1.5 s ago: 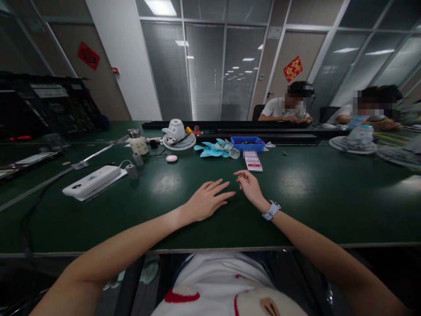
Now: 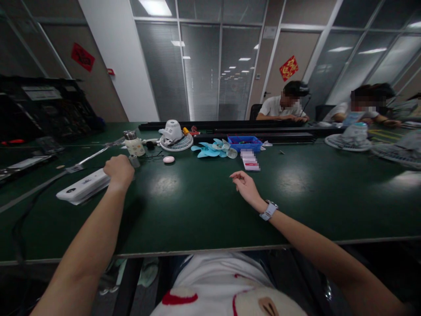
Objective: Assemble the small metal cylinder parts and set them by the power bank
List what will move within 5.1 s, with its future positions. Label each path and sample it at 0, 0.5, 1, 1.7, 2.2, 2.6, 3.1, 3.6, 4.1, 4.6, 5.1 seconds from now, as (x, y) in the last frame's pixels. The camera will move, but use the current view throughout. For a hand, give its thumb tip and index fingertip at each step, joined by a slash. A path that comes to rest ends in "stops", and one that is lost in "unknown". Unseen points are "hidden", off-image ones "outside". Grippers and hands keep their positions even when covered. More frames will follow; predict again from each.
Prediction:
small metal cylinder: hidden hidden (172, 173) (215, 196) (216, 195) (209, 190) (183, 175) (161, 174) (136, 173) stops
left hand: (129, 164)/(124, 164) (134, 166)/(125, 166) (176, 174)/(175, 164) (220, 206)/(216, 184) (219, 205)/(213, 179) (213, 198)/(213, 180) (186, 178)/(186, 172) (159, 162)/(158, 164) (226, 209)/(234, 203) (189, 176)/(196, 177) unknown
right hand: (233, 179)/(231, 177) (233, 178)/(231, 177) (233, 179)/(231, 178) (216, 192)/(215, 181) (217, 188)/(217, 188) (223, 194)/(221, 193) (223, 191)/(220, 189) (227, 185)/(223, 183) (232, 178)/(231, 176) stops

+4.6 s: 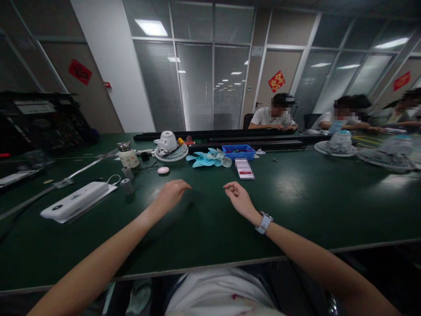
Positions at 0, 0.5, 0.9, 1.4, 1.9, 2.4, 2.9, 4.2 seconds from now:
small metal cylinder: (128, 186) (128, 186) (128, 186) (128, 186) (133, 188) (205, 203) (207, 207) hidden
right hand: (226, 190)/(224, 189) (225, 190)/(224, 188) (226, 190)/(224, 188) (225, 190)/(224, 188) (224, 191)/(222, 189) (215, 198)/(211, 195) (207, 204)/(206, 205) (218, 200)/(214, 201)

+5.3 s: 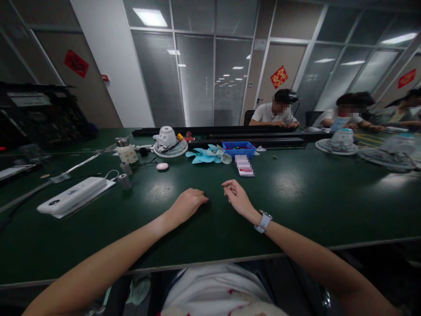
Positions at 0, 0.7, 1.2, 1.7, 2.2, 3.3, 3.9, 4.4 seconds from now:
small metal cylinder: (125, 182) hidden hidden hidden (202, 193) (200, 195) (171, 182) hidden
left hand: (201, 199)/(207, 200) (125, 172)/(126, 170) (124, 173)/(126, 170) (136, 178)/(127, 172) (205, 201)/(204, 184) (204, 200)/(206, 190) (174, 185)/(173, 179) unknown
right hand: (224, 189)/(222, 186) (222, 192)/(220, 189) (221, 193)/(220, 190) (221, 193)/(220, 190) (215, 196)/(211, 190) (215, 203)/(214, 202) (216, 198)/(212, 196) (218, 194)/(214, 194)

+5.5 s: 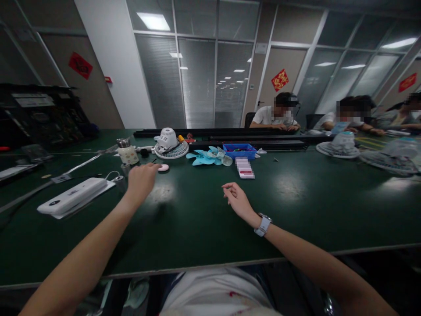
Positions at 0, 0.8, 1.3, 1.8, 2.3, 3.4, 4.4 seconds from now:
small metal cylinder: (122, 183) (122, 183) (122, 183) (122, 183) (122, 183) (205, 202) (203, 200)
left hand: (152, 172)/(161, 167) (124, 173)/(124, 168) (121, 173)/(122, 167) (122, 171)/(123, 165) (121, 174)/(122, 168) (210, 211)/(210, 189) (208, 208)/(207, 189)
right hand: (224, 189)/(222, 188) (223, 191)/(222, 189) (223, 190)/(222, 188) (223, 191)/(222, 189) (222, 192)/(221, 190) (213, 198)/(209, 194) (215, 195)/(213, 195)

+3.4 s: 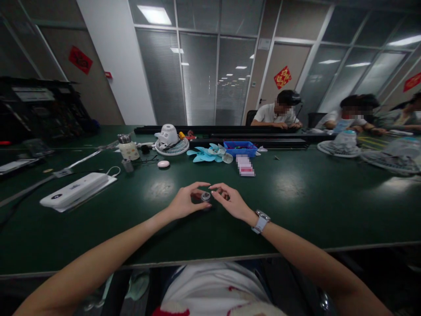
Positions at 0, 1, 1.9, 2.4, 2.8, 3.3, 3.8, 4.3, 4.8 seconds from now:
small metal cylinder: (205, 197) (203, 196) (149, 183) (122, 177) (122, 177) (122, 177) hidden hidden hidden
tiny dark metal insert: hidden (214, 191) (215, 201) (215, 201) hidden hidden hidden hidden hidden
left hand: (210, 207)/(210, 186) (208, 204)/(208, 185) (155, 172)/(147, 175) (194, 188)/(198, 178) (209, 204)/(217, 202) (169, 171)/(172, 167) (123, 169)/(121, 170) (123, 170)/(120, 171) (128, 170)/(122, 171)
right hand: (214, 194)/(210, 190) (215, 191)/(213, 191) (220, 195)/(213, 196) (223, 189)/(217, 189) stops

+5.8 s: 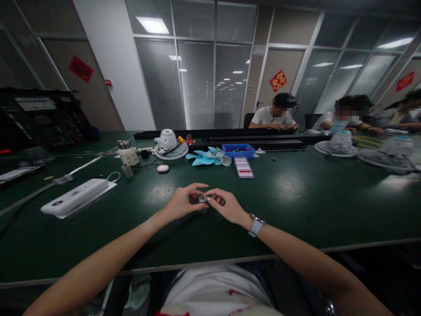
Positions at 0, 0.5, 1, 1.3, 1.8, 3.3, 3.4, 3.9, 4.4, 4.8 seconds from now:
small metal cylinder: (203, 199) (206, 202) (207, 200) (206, 200) (177, 183) (123, 182) (123, 182) hidden hidden hidden
tiny dark metal insert: (203, 197) (206, 197) (210, 197) (212, 197) (212, 204) hidden hidden hidden hidden hidden
left hand: (207, 207)/(208, 187) (211, 210)/(211, 188) (212, 209)/(212, 189) (210, 207)/(209, 186) (180, 184)/(181, 177) (206, 206)/(214, 206) (199, 197)/(208, 196) (128, 170)/(127, 173) (126, 174)/(127, 174) (123, 175)/(122, 174)
right hand: (209, 199)/(204, 196) (205, 201)/(204, 200) (207, 196)/(206, 197) (212, 196)/(211, 197) (213, 203)/(212, 203) (222, 187)/(223, 189) stops

